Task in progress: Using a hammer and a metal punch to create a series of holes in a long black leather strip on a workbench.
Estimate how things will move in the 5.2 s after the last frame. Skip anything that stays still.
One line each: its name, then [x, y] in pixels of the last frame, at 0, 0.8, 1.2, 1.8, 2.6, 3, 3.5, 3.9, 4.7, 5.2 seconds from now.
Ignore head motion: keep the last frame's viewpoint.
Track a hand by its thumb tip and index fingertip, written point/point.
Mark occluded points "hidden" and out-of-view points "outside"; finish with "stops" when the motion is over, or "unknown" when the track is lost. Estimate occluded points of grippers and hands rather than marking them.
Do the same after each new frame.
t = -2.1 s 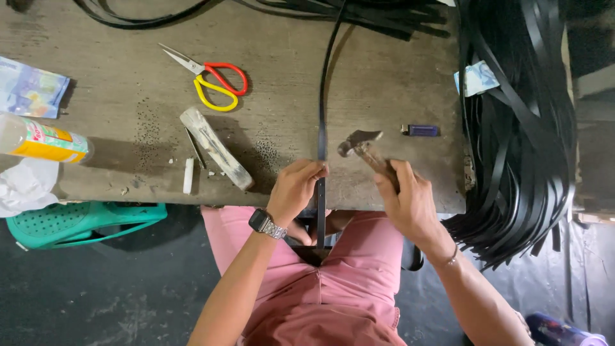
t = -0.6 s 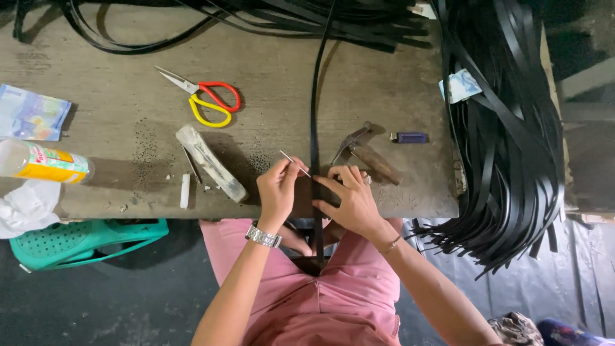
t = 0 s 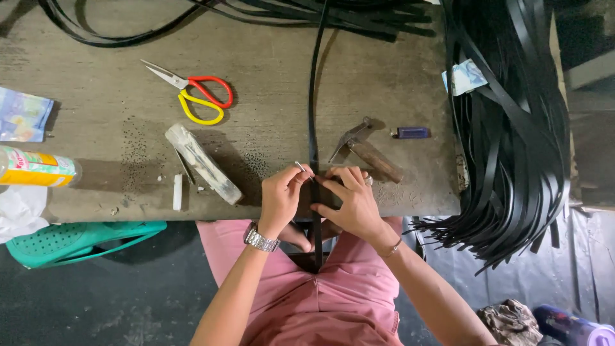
wooden-handled hammer: [364, 152] [364, 152] [370, 168] [351, 181] [365, 151] [365, 151] [365, 151] [365, 151] [350, 187] [374, 161]
thin metal punch: [305, 170] [314, 175] [317, 176] [317, 179] [291, 162] [304, 170] [307, 171] [314, 178] stops
left hand: [307, 172]/[312, 175] [315, 174]/[319, 178] [317, 176]/[318, 180] [317, 178]/[315, 183] [288, 161]/[299, 170] [307, 171]/[313, 176] [310, 174]/[316, 178] [312, 178]/[319, 182] stops
right hand: [313, 206]/[321, 184] [366, 169]/[378, 152] [372, 189]/[381, 193] [357, 203]/[369, 206] [316, 195]/[321, 179] [316, 206]/[324, 185] [317, 208]/[324, 186] [353, 175]/[357, 158] [355, 204]/[367, 197] [371, 175]/[382, 164]

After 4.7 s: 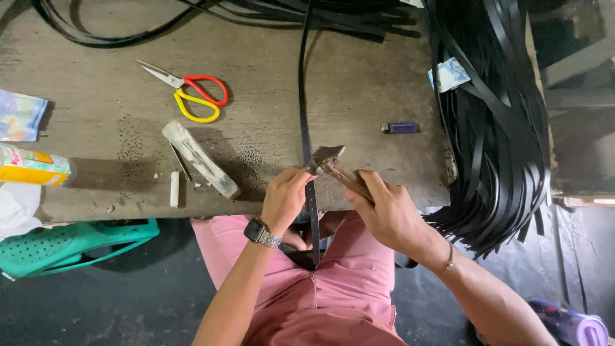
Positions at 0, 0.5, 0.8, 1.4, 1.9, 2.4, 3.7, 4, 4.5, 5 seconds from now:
wooden-handled hammer: [344, 177] [366, 153] [358, 142] stops
thin metal punch: [311, 174] [311, 172] [311, 168] [308, 165] [308, 165] [307, 165] [299, 164] [302, 166] [304, 170] [310, 172]
right hand: [349, 193]/[360, 187] [363, 167]/[374, 156] [339, 173]/[340, 161] [330, 227]/[322, 222] [327, 236]/[329, 238] [325, 243]/[333, 247] [311, 212]/[316, 182] [312, 213]/[317, 183] [312, 213]/[318, 183] [361, 158]/[369, 148]

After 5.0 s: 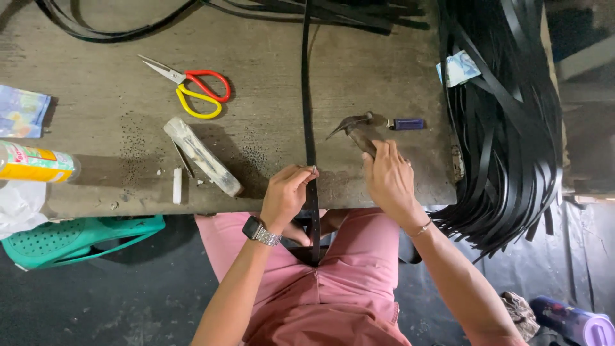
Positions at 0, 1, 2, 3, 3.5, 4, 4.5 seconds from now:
wooden-handled hammer: [364, 143] [365, 159] [358, 137] [365, 140] [359, 173] [364, 139] [360, 134]
thin metal punch: [313, 170] [314, 171] [302, 163] [312, 168] [314, 169] [313, 169] [285, 156]
left hand: [309, 172]/[317, 174] [310, 173]/[317, 176] [306, 164]/[312, 170] [309, 171]/[315, 173] [312, 172]/[315, 174] [310, 172]/[314, 173] [285, 157]/[294, 161]
right hand: [365, 156]/[373, 146] [360, 173]/[370, 171] [316, 197]/[323, 177] [363, 149]/[372, 143] [362, 190]/[366, 186] [364, 153]/[373, 138] [312, 189]/[314, 171]

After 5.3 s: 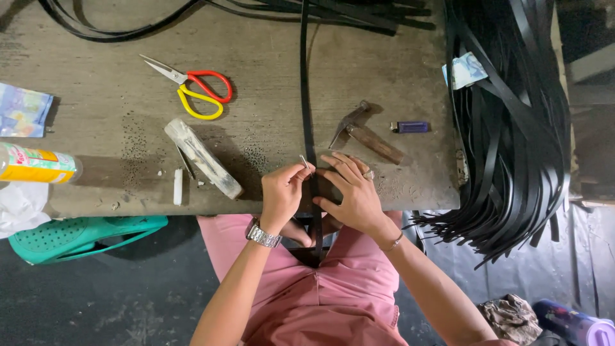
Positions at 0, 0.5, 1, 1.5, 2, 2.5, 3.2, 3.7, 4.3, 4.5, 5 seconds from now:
wooden-handled hammer: [364, 136] [363, 139] [350, 179] [348, 177] [366, 139] [366, 139] [366, 139] [367, 141] [364, 177] [345, 176] [357, 144]
thin metal punch: [306, 162] [312, 171] [316, 175] [314, 176] [314, 169] [301, 162] [306, 162] [312, 168] stops
right hand: [315, 198]/[319, 173] [369, 153]/[374, 136] [356, 194]/[363, 187] [357, 194]/[360, 181] [332, 176]/[330, 159] [314, 197]/[321, 176] [318, 198]/[323, 176] [368, 150]/[379, 142] [362, 197]/[371, 190] [347, 195]/[360, 185] [357, 157]/[366, 138]

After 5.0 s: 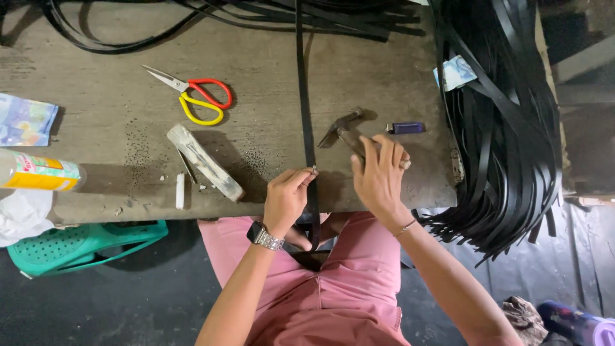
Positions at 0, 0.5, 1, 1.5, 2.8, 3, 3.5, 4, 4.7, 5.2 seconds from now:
thin metal punch: [313, 170] [296, 159] [301, 160] [309, 166] [312, 164] [311, 166] [298, 214] [297, 227] [318, 222] [285, 169]
long black leather strip: [305, 106] [302, 104] [302, 105] [302, 106] [302, 106] [302, 106] [302, 106] [303, 110] [303, 119] [317, 110]
left hand: [309, 174]/[315, 176] [298, 161]/[305, 165] [305, 162]/[311, 165] [305, 168]/[313, 172] [309, 169]/[315, 171] [308, 170]/[313, 171] [303, 219]/[308, 219] [301, 233]/[311, 234] [318, 239]/[321, 249] [281, 180]/[277, 176]
right hand: [355, 157]/[363, 139] [312, 193]/[319, 172] [313, 196]/[321, 173] [355, 159]/[369, 144] [358, 156]/[364, 137] [313, 188]/[320, 166] [311, 187]/[322, 164] [328, 184]/[323, 168] [326, 211]/[313, 204] [337, 213]/[329, 194]

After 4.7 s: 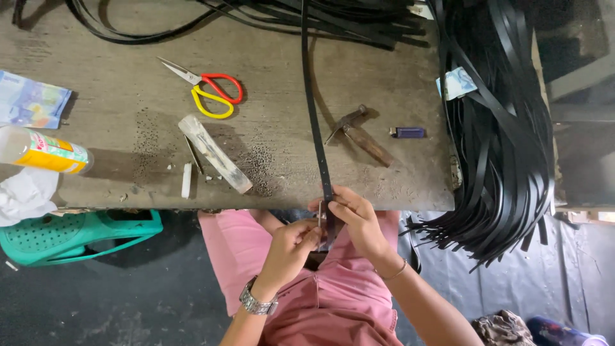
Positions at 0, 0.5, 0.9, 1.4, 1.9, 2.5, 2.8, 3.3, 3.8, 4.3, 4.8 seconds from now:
thin metal punch: [320, 215] [290, 163] [294, 170] stops
long black leather strip: [312, 113] [326, 106] [323, 106] [313, 93] outside outside hidden hidden hidden hidden hidden
long black leather strip: hidden hidden hidden hidden hidden hidden hidden hidden [482, 175] [497, 196] [477, 222]
left hand: [321, 230]/[323, 241] [286, 172]/[283, 168] [337, 194]/[344, 176] [308, 91]/[318, 89] outside [350, 108]/[356, 104] [413, 183]/[420, 184] [431, 198]/[434, 200] [432, 199]/[436, 201] [433, 202]/[437, 204] [435, 292]/[419, 298]
right hand: [330, 203]/[317, 196] [340, 206]/[333, 188] [340, 215]/[328, 207] [387, 214]/[377, 221] [480, 149]/[471, 150] [399, 124]/[381, 127] [518, 239]/[471, 233] [559, 250]/[534, 257] [468, 216]/[486, 210] [481, 240]/[487, 240] [436, 270]/[430, 251]

